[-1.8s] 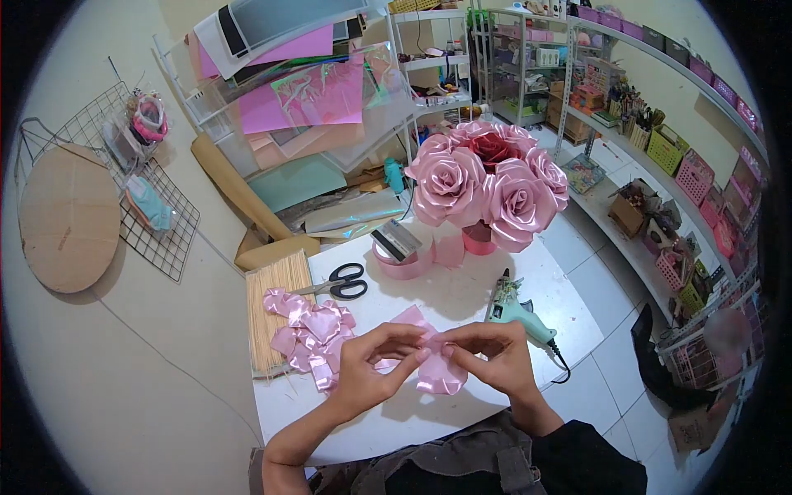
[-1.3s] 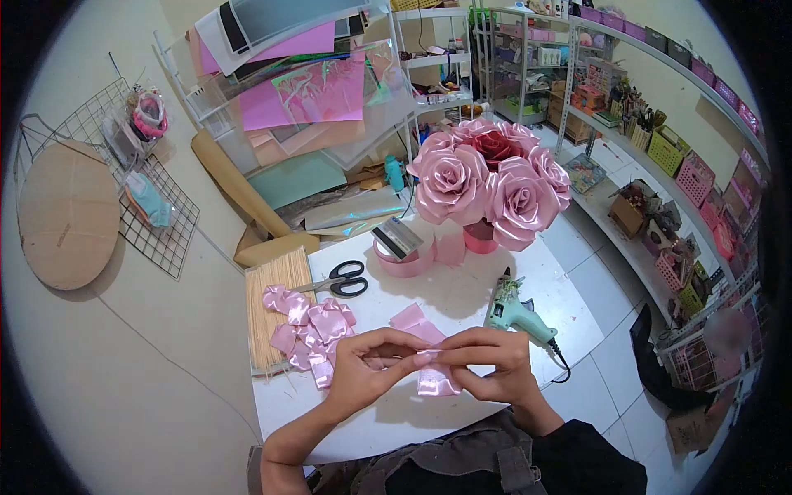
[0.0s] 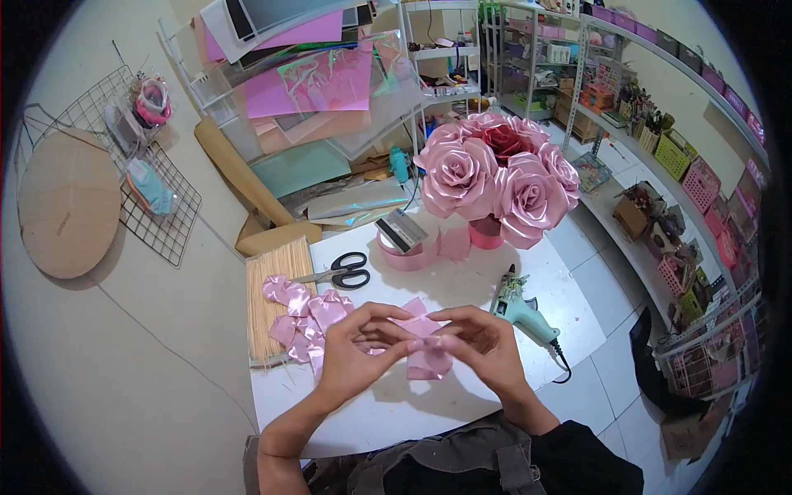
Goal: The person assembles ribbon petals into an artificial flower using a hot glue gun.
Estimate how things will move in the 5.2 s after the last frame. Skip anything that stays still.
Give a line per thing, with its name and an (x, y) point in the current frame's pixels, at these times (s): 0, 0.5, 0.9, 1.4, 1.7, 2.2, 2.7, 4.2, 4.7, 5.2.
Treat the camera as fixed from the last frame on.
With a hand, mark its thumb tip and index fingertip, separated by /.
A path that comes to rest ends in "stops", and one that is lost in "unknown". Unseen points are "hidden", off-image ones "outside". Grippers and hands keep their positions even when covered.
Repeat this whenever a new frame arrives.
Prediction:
pink satin ribbon petal: (428, 358) (417, 328) (351, 329) (351, 336) stops
small pink ribbon petal: hidden hidden (237, 398) (271, 379) (299, 350) (308, 312) (318, 272) stops
left hand: (414, 345)/(405, 315) (276, 307)/(271, 295) (104, 349)/(98, 344) (130, 261)/(128, 239) (118, 267)/(124, 227) (237, 290)/(298, 267) (268, 291)/(312, 297) (516, 329)/(506, 313) (514, 316)/(506, 307) (392, 234)/(395, 235)
right hand: (436, 348)/(435, 316) (425, 342)/(423, 308) (359, 331)/(353, 303) (267, 372)/(255, 343) (247, 302)/(278, 319) (187, 233)/(226, 249) unknown

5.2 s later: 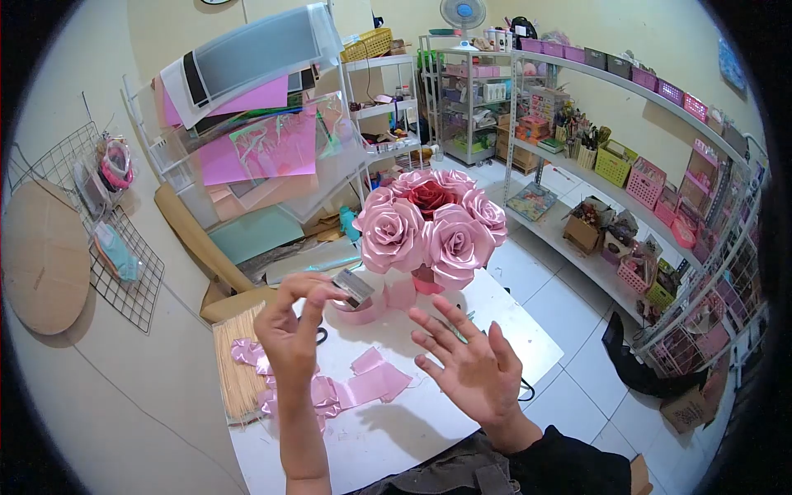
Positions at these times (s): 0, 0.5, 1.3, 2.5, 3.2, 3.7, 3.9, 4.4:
left hand: (328, 293)/(332, 294) (423, 335)/(419, 323) (397, 320)/(393, 307) (402, 342)/(404, 329) (391, 327)/(392, 318) (411, 341)/(414, 318) (420, 347)/(430, 303) (449, 375)/(466, 307)
right hand: (497, 322)/(433, 301) (544, 339)/(462, 293) (539, 309)/(449, 307) (499, 379)/(425, 333) (527, 340)/(417, 343) (432, 380)/(473, 318) (428, 380)/(477, 300) (455, 365)/(465, 318)

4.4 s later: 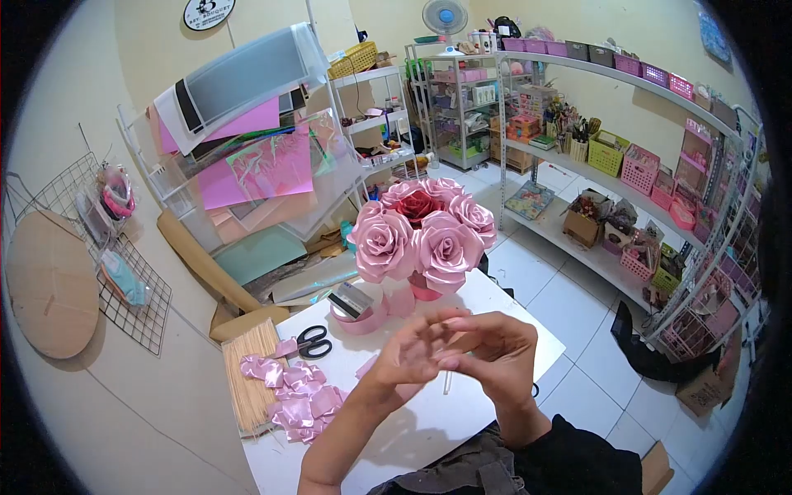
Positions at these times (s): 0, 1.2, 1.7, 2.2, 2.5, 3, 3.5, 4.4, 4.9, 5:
left hand: (436, 373)/(454, 309) (473, 380)/(481, 313) (471, 381)/(441, 301) (459, 405)/(381, 304) (453, 431)/(353, 324) (301, 384)/(361, 279) (312, 313)/(382, 280) (322, 310)/(390, 281) (343, 319)/(430, 302) (339, 319)/(425, 298)
right hand: (443, 364)/(448, 318) (467, 378)/(480, 352) (474, 368)/(486, 344) (473, 371)/(473, 339) (452, 422)/(455, 379) (517, 323)/(522, 304) (466, 349)/(467, 310) (436, 376)/(442, 338) (454, 384)/(485, 303) (464, 373)/(503, 294)

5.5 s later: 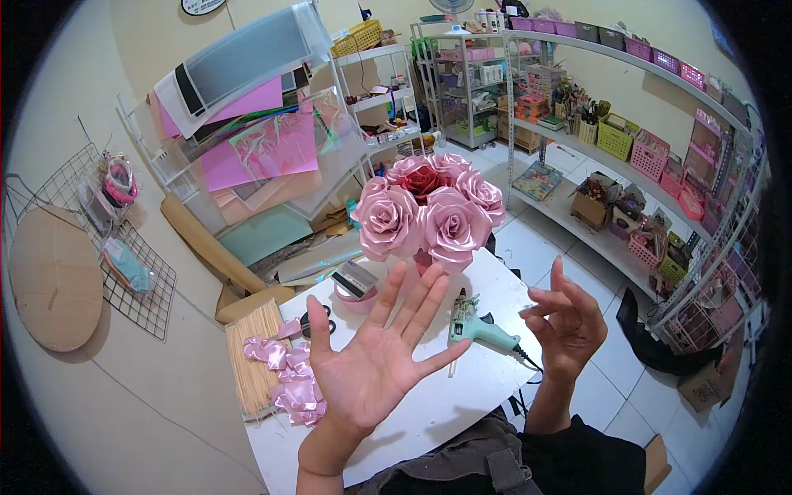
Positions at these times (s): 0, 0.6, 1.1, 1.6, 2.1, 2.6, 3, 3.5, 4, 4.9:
left hand: (306, 296)/(402, 262) (299, 311)/(381, 256) (332, 296)/(454, 288) (320, 299)/(432, 293) (333, 323)/(449, 305) (337, 284)/(433, 304) (342, 286)/(419, 297) (360, 285)/(428, 300) (324, 278)/(380, 282) (328, 283)/(397, 272)
right hand: (527, 317)/(564, 272) (445, 345)/(461, 277) (445, 384)/(431, 335) (477, 324)/(486, 282) (459, 331)/(478, 273) (458, 331)/(479, 288) (434, 360)/(448, 308) (466, 329)/(492, 274) (494, 317)/(513, 272) (456, 334)/(454, 286)

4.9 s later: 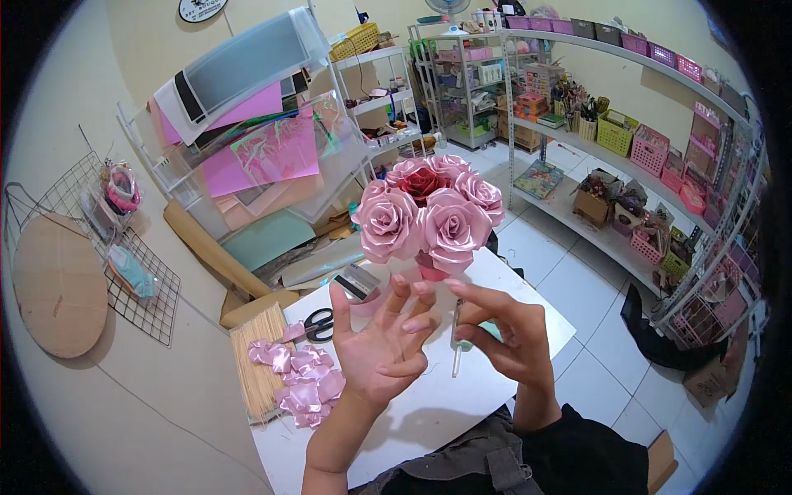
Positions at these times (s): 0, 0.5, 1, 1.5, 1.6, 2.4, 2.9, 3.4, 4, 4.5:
left hand: (329, 286)/(396, 274) (303, 288)/(357, 273) (208, 305)/(209, 283) (241, 296)/(258, 283) (248, 298)/(268, 286) (242, 352)/(302, 277) (162, 315)/(221, 276) (224, 349)/(321, 285) (245, 381)/(343, 291) (178, 349)/(307, 289)
right hand: (456, 334)/(452, 286) (498, 298)/(492, 263) (532, 273)/(535, 242) (407, 341)/(411, 280) (393, 358)/(396, 275) (417, 290)/(417, 244) (439, 285)/(445, 248) (364, 362)/(369, 277) (400, 374)/(378, 316) (395, 325)/(396, 265)

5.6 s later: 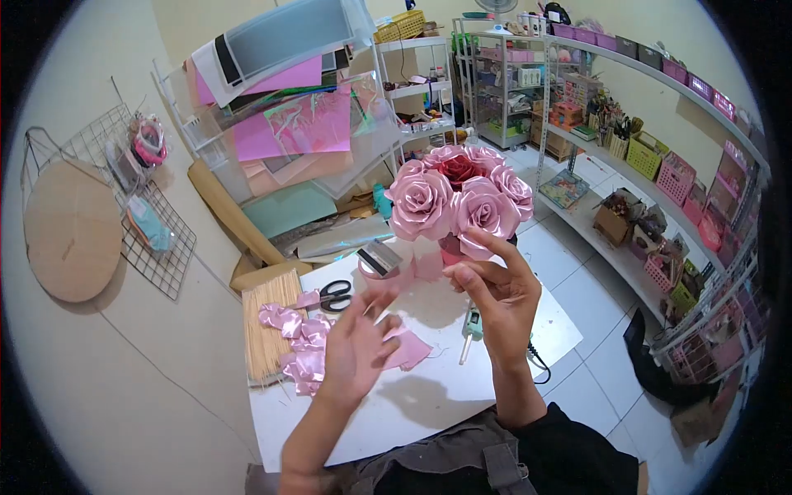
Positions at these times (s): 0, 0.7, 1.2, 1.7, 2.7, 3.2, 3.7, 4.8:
left hand: (336, 296)/(380, 288) (402, 351)/(392, 345) (392, 344)/(389, 341) (363, 341)/(377, 345) (344, 344)/(343, 337) (446, 393)/(421, 342) (406, 420)/(417, 338) (338, 360)/(433, 341)
right hand: (459, 273)/(473, 230) (410, 335)/(398, 318) (427, 328)/(397, 322) (448, 323)/(413, 321) (519, 309)/(528, 269) (427, 306)/(399, 279) (410, 328)/(401, 259) (434, 356)/(428, 324)

